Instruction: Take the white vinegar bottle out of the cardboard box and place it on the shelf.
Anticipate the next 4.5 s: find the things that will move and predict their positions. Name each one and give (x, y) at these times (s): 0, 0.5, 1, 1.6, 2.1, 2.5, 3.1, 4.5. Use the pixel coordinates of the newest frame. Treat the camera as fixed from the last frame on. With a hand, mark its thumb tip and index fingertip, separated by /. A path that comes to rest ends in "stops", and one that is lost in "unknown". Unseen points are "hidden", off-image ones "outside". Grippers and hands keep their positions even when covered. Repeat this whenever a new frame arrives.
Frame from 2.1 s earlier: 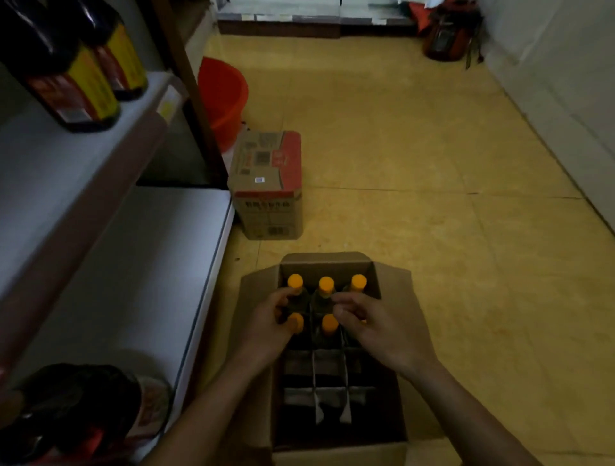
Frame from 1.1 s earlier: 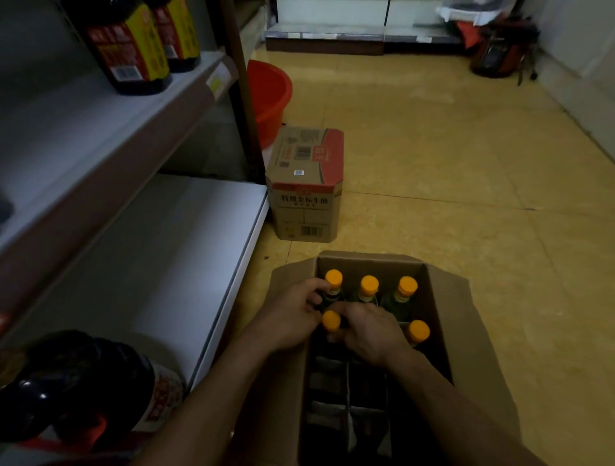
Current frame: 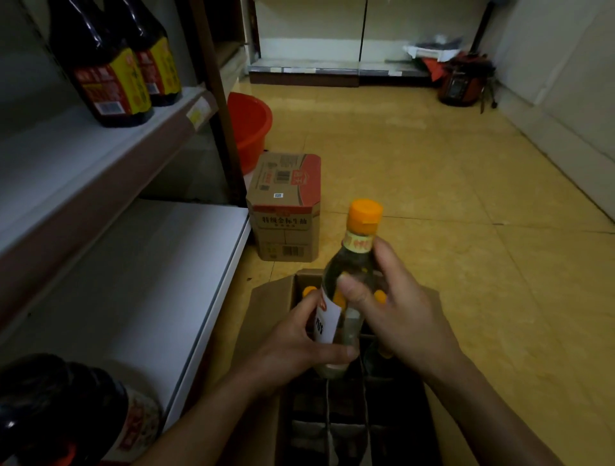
white vinegar bottle with orange cap: (345, 296) (356, 266) (349, 258) (344, 255) (330, 249) (330, 263) (370, 239) hidden
left hand: (358, 349)/(347, 290) (368, 345)/(357, 292) (363, 332)/(349, 290) (358, 311)/(347, 281) (343, 304)/(337, 277) (351, 331)/(333, 296) (459, 447)/(393, 332) unknown
right hand: (341, 278)/(343, 229) (360, 273)/(359, 239) (368, 265)/(352, 243) (355, 288)/(349, 260) (340, 282)/(335, 257) (336, 298)/(331, 274) (450, 268)/(381, 253) unknown

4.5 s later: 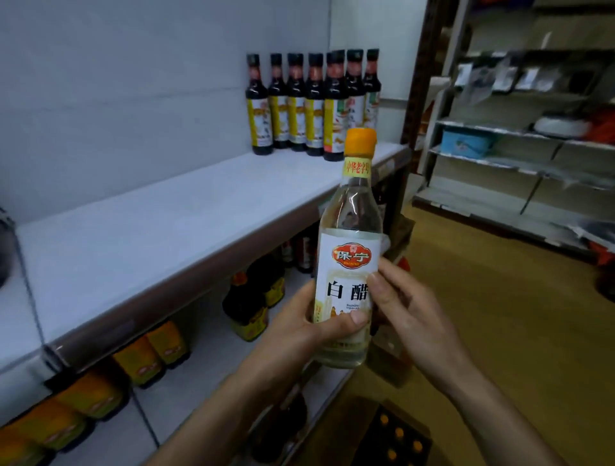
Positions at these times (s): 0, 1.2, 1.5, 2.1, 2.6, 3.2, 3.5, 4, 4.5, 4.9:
white vinegar bottle with orange cap: (348, 258) (65, 181) (65, 182) (60, 186) (46, 177) (26, 169) (26, 168) (23, 164) stops
left hand: (360, 321)/(356, 288) (96, 233)/(97, 211) (96, 225)/(91, 206) (96, 222)/(88, 206) (83, 214)/(75, 196) (72, 217)/(35, 199) (78, 215)/(32, 193) (72, 216)/(23, 195) (76, 215)/(20, 189) (71, 216)/(9, 188)
right hand: (371, 281)/(352, 257) (70, 184)/(51, 176) (70, 192)/(58, 180) (64, 203)/(54, 179) (52, 202)/(46, 174) (41, 208)/(41, 194) (51, 212)/(48, 201) (52, 212)/(47, 199) (51, 211)/(48, 200) (44, 211)/(50, 199)

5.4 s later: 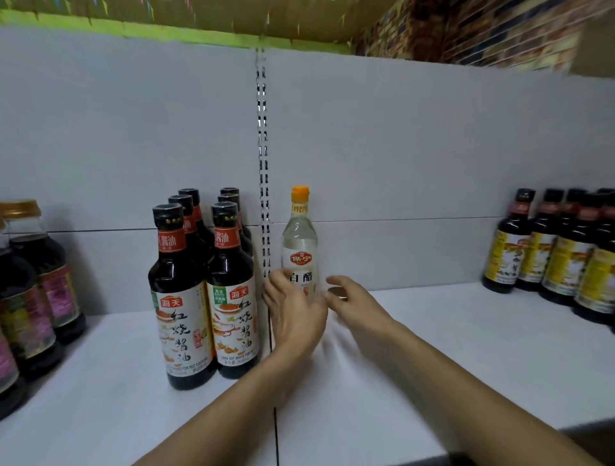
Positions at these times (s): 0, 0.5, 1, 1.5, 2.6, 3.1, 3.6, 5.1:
left hand: (321, 294)/(288, 273) (377, 305)/(372, 299) outside unknown
right hand: (322, 291)/(328, 277) (386, 300)/(372, 298) outside unknown

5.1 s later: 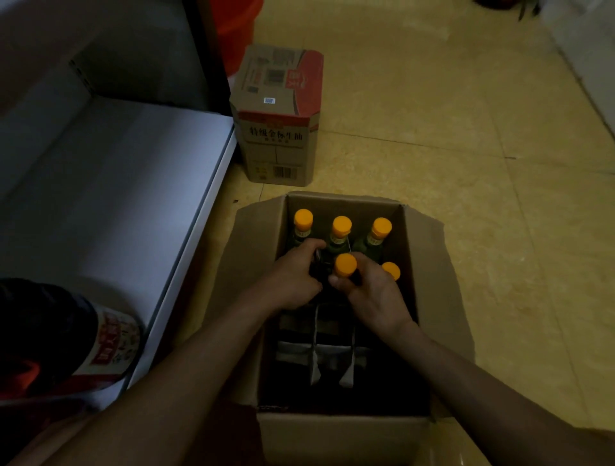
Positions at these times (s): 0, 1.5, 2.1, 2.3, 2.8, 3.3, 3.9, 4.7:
white vinegar bottle with orange cap: (341, 284) (392, 201) (389, 189) (388, 184) (387, 177) (390, 189) (377, 194) (383, 248)
left hand: (319, 286)/(326, 238) (395, 269)/(385, 216) (398, 251)/(386, 222) (404, 255)/(385, 208) (389, 263)/(375, 214) (391, 265)/(381, 216) (383, 267)/(375, 225) (421, 371)/(386, 297)
right hand: (332, 276)/(334, 262) (410, 212)/(389, 172) (398, 206)/(381, 162) (391, 202)/(390, 155) (400, 196)/(402, 150) (399, 218)/(385, 192) (387, 223)/(371, 195) (411, 294)/(378, 259)

